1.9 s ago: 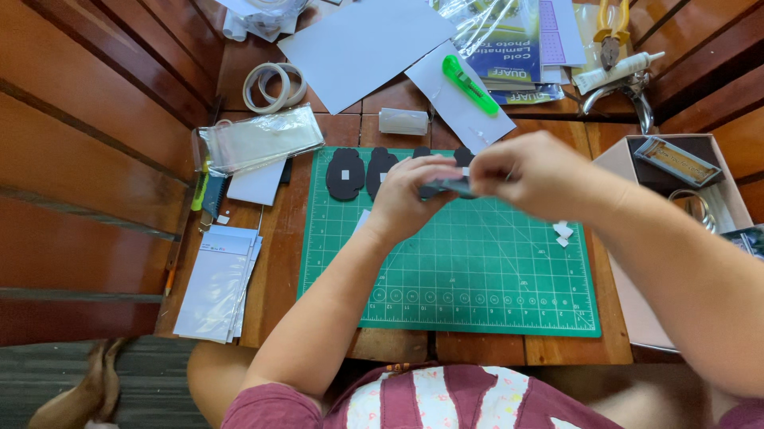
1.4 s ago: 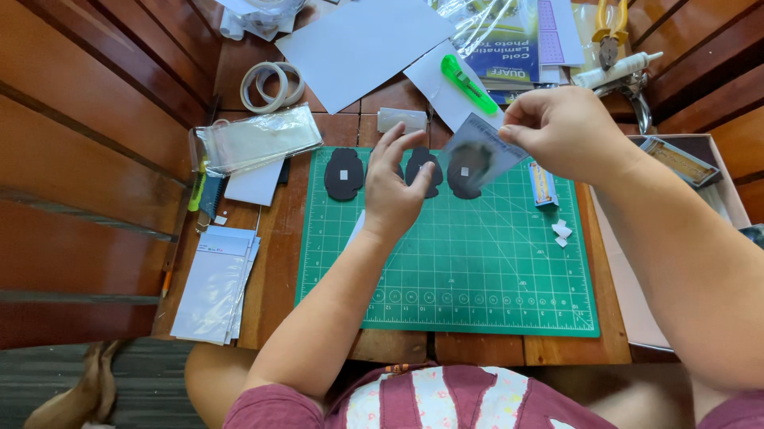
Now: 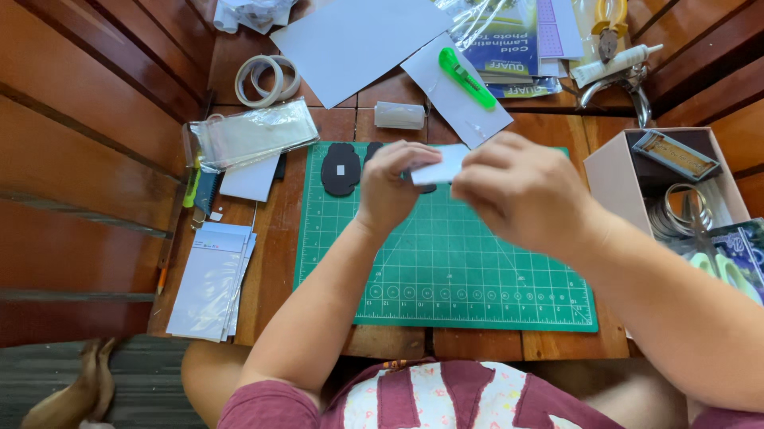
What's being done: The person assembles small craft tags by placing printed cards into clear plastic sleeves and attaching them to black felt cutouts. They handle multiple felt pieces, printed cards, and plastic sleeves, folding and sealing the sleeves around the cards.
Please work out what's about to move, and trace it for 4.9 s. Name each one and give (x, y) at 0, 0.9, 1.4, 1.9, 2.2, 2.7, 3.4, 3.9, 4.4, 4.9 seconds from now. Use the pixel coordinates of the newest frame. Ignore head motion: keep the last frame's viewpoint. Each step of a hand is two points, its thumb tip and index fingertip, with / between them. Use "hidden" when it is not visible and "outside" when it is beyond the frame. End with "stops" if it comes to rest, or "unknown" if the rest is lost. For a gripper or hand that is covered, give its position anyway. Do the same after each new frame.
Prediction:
printed card in clear sleeve: (439, 164) (363, 127) (426, 146) (430, 227) (431, 232) (436, 234) stops
white paper piece: hidden (361, 240) (413, 172) (416, 231) (417, 232) (428, 231) stops
blue and orange folded header label: (540, 177) (540, 177) (540, 177) (540, 175) (538, 174) (531, 159) (474, 186) stops
left hand: (443, 169)/(445, 162) (355, 135)/(361, 126) (408, 145)/(415, 145) (416, 233)/(429, 201) (415, 231)/(429, 207) (416, 228)/(431, 205) (475, 169)/(469, 163) (464, 161)/(468, 157) (465, 162)/(467, 160) (465, 167)/(467, 165)
right hand: (462, 180)/(464, 191) (382, 234)/(387, 219) (436, 158)/(436, 150) (538, 209)/(536, 140) (543, 204)/(538, 141) (530, 192)/(531, 136) (472, 160)/(476, 160) (467, 159)/(468, 154) stops

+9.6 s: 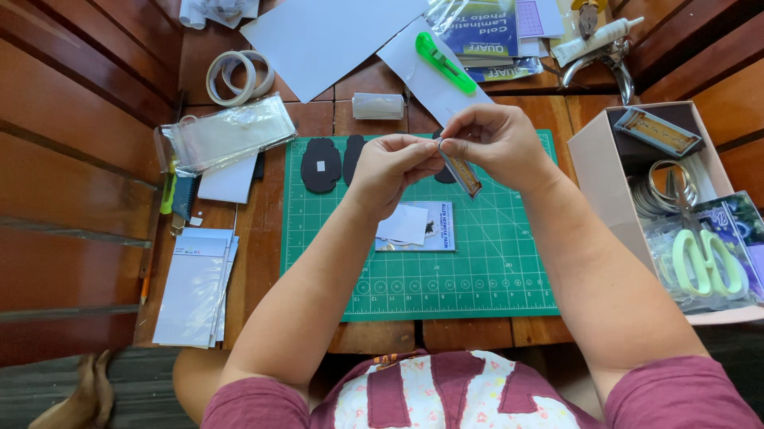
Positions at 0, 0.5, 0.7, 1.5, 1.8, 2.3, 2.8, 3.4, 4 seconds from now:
blue and orange folded header label: (461, 173) (463, 174) (463, 174) (450, 162) (446, 159) (441, 165) (435, 178) (468, 175) (504, 207)
left hand: (433, 148)/(435, 144) (435, 147)/(437, 146) (436, 148)/(438, 147) (432, 141)/(433, 139) (451, 148)/(435, 142) (425, 144)/(430, 154) (436, 173)/(445, 168) (448, 197)/(434, 163) (441, 252)/(447, 215)
right hand: (439, 147)/(445, 135) (438, 149)/(447, 137) (438, 151)/(447, 138) (441, 129)/(447, 130) (449, 128)/(453, 137) (469, 133)/(469, 142) (447, 179)/(457, 169) (467, 166)/(481, 154) (498, 199)/(496, 183)

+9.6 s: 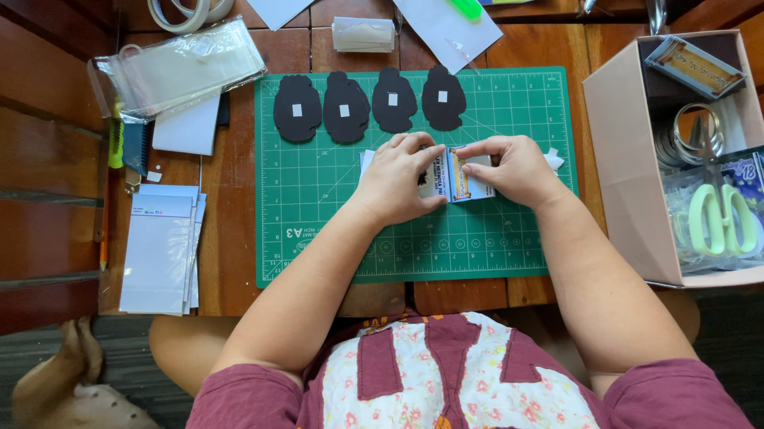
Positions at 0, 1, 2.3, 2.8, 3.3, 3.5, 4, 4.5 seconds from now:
printed card in clear sleeve: (426, 176) (428, 177) (439, 177) (415, 177) (418, 176) (432, 181) (455, 141) (460, 185)
blue and orange folded header label: (472, 174) (471, 175) (472, 174) (469, 173) (469, 172) (474, 163) (474, 118) (483, 115)
left hand: (440, 201)/(443, 148) (443, 197)/(444, 148) (450, 196)/(448, 152) (440, 221)/(459, 185) (445, 226)/(455, 159) (450, 221)/(458, 149) (440, 171)/(444, 145) (458, 169)/(465, 143)
right hand: (458, 174)/(453, 156) (460, 174)/(453, 156) (461, 172)/(456, 154) (462, 172)/(456, 156) (505, 177)/(470, 155) (480, 164)/(465, 156) (467, 119)/(480, 113) (475, 104)/(485, 93)

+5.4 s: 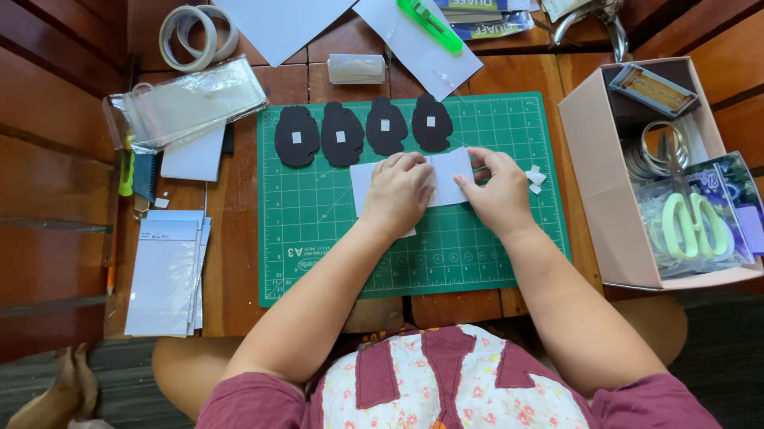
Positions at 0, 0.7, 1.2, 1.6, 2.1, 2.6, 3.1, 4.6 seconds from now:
printed card in clear sleeve: (394, 186) (391, 185) (390, 189) (392, 186) (394, 183) (393, 185) (401, 183) (477, 212)
blue and orange folded header label: (450, 176) (449, 179) (449, 179) (449, 179) (449, 175) (442, 177) (443, 174) (488, 142)
white adhesive backing strip: hidden (467, 47) (349, 59) (355, 62) stops
left hand: (430, 190)/(430, 171) (435, 193)/(426, 169) (433, 197)/(425, 171) (433, 195)/(427, 169) (431, 194)/(431, 168) (431, 194)/(430, 167) (385, 148)/(385, 133) (445, 194)/(439, 188)
right hand: (459, 178)/(471, 150) (475, 62)/(471, 41) (361, 52)/(361, 50) (419, 75)/(417, 61) (465, 164)/(462, 147) (445, 182)/(442, 170) (436, 172)/(454, 151) (504, 148)/(492, 132)

